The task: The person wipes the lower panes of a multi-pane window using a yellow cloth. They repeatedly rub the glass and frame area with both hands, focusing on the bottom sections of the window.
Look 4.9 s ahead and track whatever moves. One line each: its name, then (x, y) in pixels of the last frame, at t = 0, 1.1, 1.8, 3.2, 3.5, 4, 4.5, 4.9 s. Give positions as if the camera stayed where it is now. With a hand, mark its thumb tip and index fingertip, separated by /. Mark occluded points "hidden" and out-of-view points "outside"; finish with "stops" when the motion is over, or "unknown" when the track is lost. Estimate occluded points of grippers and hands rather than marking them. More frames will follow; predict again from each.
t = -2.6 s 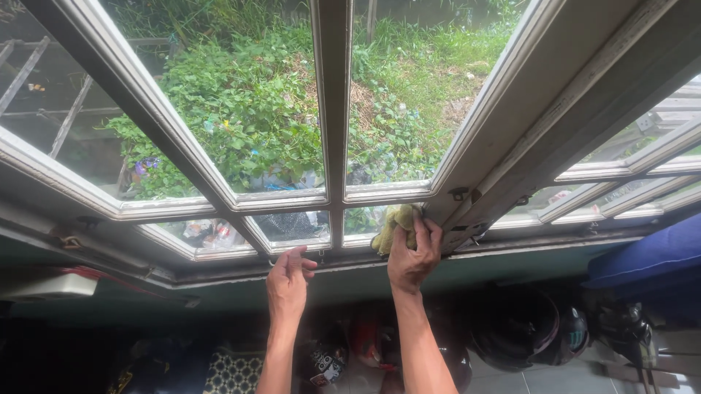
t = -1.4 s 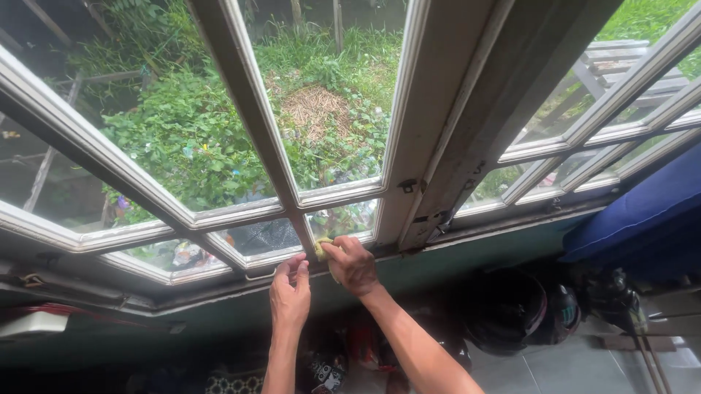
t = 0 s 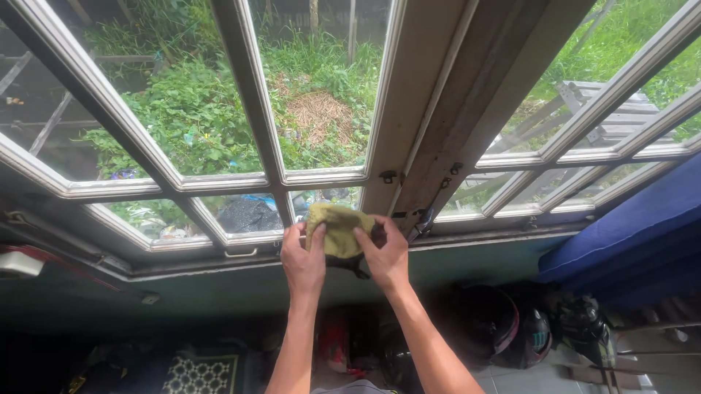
yellow cloth with dark trim: (341, 231) (325, 231) (283, 199) (333, 205) (331, 209) (298, 195) (292, 227) (302, 207)
left hand: (323, 222)/(315, 226) (317, 232)/(308, 232) (284, 207)/(282, 223) (320, 215)/(311, 215) (318, 220)/(311, 221) (286, 212)/(279, 212) (283, 243)/(279, 251) (292, 230)/(288, 230)
right hand: (354, 232)/(365, 220) (338, 230)/(342, 224) (286, 198)/(284, 185) (328, 232)/(328, 205) (323, 245)/(328, 213) (295, 218)/(292, 194) (298, 246)/(285, 231) (302, 221)/(293, 201)

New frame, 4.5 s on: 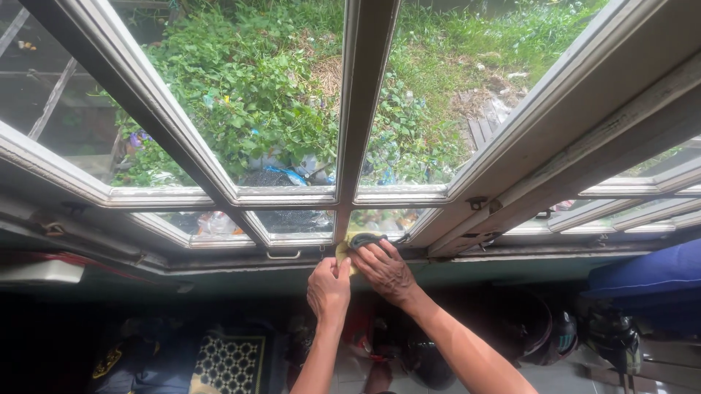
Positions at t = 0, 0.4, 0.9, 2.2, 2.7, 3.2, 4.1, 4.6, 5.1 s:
yellow cloth with dark trim: (356, 245) (377, 232) (398, 237) (387, 244) (355, 250) (339, 276) (367, 246) (390, 230) (401, 233)
left hand: (346, 263)/(341, 269) (363, 256)/(357, 254) (388, 243)/(378, 240) (384, 248)/(374, 251) (345, 255)/(338, 257) (330, 269)/(325, 260) (376, 245)/(362, 244) (391, 224)/(415, 222) (426, 239)/(388, 229)
right hand: (363, 267)/(351, 251) (377, 250)/(371, 230) (387, 253)/(399, 234) (378, 257)/(396, 234) (354, 265)/(362, 238) (371, 293)/(402, 252) (384, 255)/(384, 230) (485, 252)/(472, 235) (478, 255)/(466, 241)

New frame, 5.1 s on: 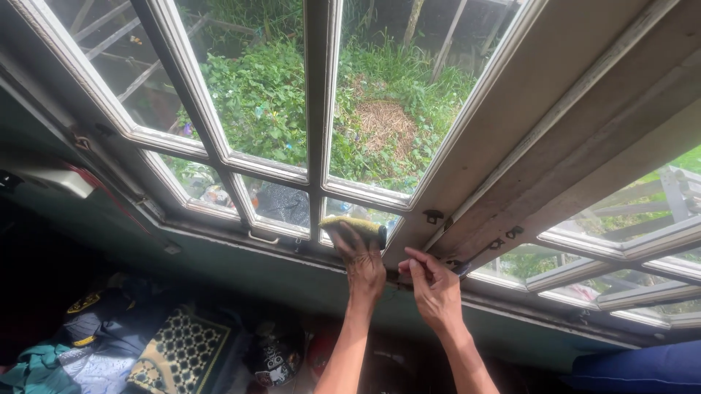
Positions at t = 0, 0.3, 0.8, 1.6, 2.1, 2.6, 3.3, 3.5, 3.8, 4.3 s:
yellow cloth with dark trim: (354, 230) (357, 232) (344, 221) (339, 226) (337, 235) (340, 228) (336, 234) (336, 229) (336, 217) (336, 231)
left hand: (376, 243)/(343, 222) (350, 244)/(355, 220) (332, 207)/(328, 228) (324, 239)/(329, 226) (322, 244)/(330, 233) (324, 238)/(332, 229) (325, 249)/(332, 240) (328, 249)/(331, 232) (328, 231)/(334, 213) (327, 257)/(332, 238)
right hand: (412, 265)/(407, 251) (362, 246)/(361, 239) (359, 231)/(362, 225) (343, 238)/(348, 224) (346, 244)/(351, 228) (355, 235)/(354, 218) (346, 241)/(343, 233) (346, 239)/(347, 229) (348, 219)/(346, 212) (346, 237)/(343, 231)

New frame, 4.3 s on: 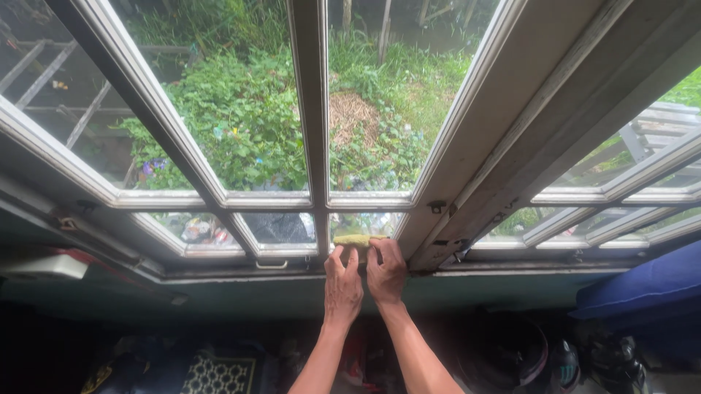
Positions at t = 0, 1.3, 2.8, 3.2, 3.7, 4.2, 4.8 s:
yellow cloth with dark trim: (358, 243) (366, 239) (345, 233) (372, 248) (382, 242) (360, 262) (353, 259)
left hand: (354, 270)/(355, 251) (357, 270)/(365, 248) (342, 271)/(342, 242) (362, 272)/(370, 247) (387, 266)/(392, 232) (347, 267)/(340, 257) (327, 284)/(331, 266)
right hand: (371, 246)/(367, 242) (376, 247)/(377, 236) (352, 240)/(352, 232) (382, 257)/(381, 253) (396, 256)/(401, 252) (378, 270)/(382, 260) (362, 256)/(362, 260)

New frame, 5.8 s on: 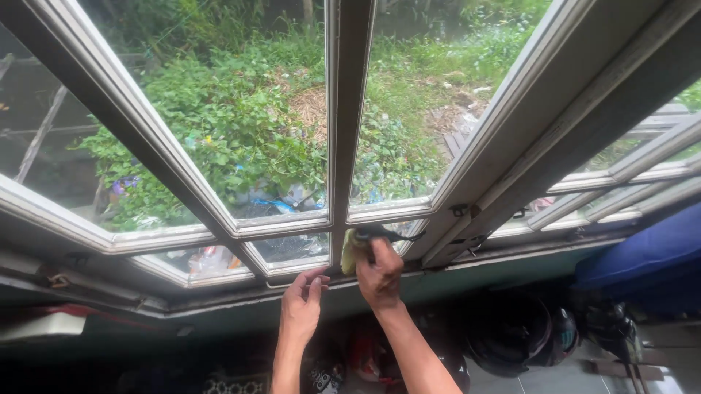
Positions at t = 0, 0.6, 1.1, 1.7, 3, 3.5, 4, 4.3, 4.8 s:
yellow cloth with dark trim: (357, 247) (370, 249) (395, 242) (388, 244) (395, 256) (348, 268) (356, 254) (402, 243) (387, 259)
left hand: (319, 283)/(324, 270) (331, 283)/(333, 271) (321, 282)/(324, 271) (318, 284)/(322, 274) (332, 286)/(336, 277) (303, 295)/(307, 283) (329, 282)/(333, 267) (331, 277)/(335, 267) (321, 280)/(323, 271)
right hand: (354, 244)/(357, 237) (366, 247)/(364, 238) (395, 239)/(405, 236) (385, 241)/(396, 231) (400, 251)/(406, 250) (357, 259)/(358, 257) (362, 244)/(364, 236) (413, 228)/(419, 230) (396, 251)/(401, 253)

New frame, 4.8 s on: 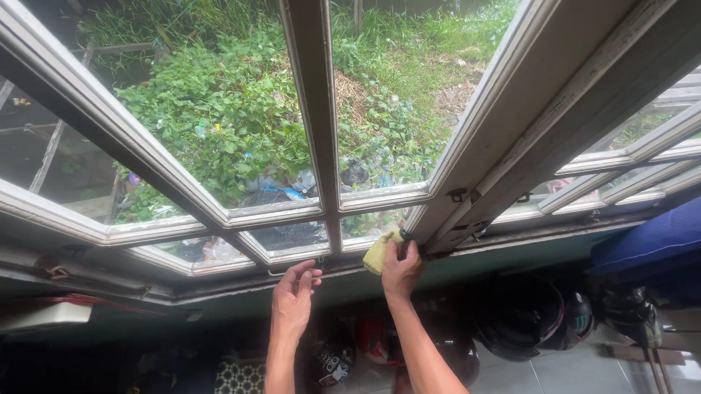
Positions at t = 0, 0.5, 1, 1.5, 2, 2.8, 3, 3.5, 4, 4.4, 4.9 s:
yellow cloth with dark trim: (381, 251) (339, 249) (346, 255) (382, 233) (377, 238) (393, 228) (387, 242) (357, 229) (383, 226) (379, 239) (390, 229)
left hand: (311, 273)/(314, 264) (322, 276)/(326, 265) (357, 278)/(335, 251) (363, 239)/(361, 240) (368, 243)/(369, 257) (383, 234)/(378, 237) (376, 246)/(376, 247) (347, 231)/(338, 233) (381, 228)/(371, 228) (377, 240)/(370, 248) (376, 234)/(366, 239)
right hand: (391, 243)/(396, 245) (344, 238)/(350, 231) (352, 248)/(355, 255) (399, 234)/(409, 220) (384, 239)/(391, 233) (404, 237)/(415, 227) (398, 248)/(408, 239) (369, 224)/(373, 220) (396, 231)/(402, 224) (388, 244)/(388, 239) (397, 242)/(411, 223)

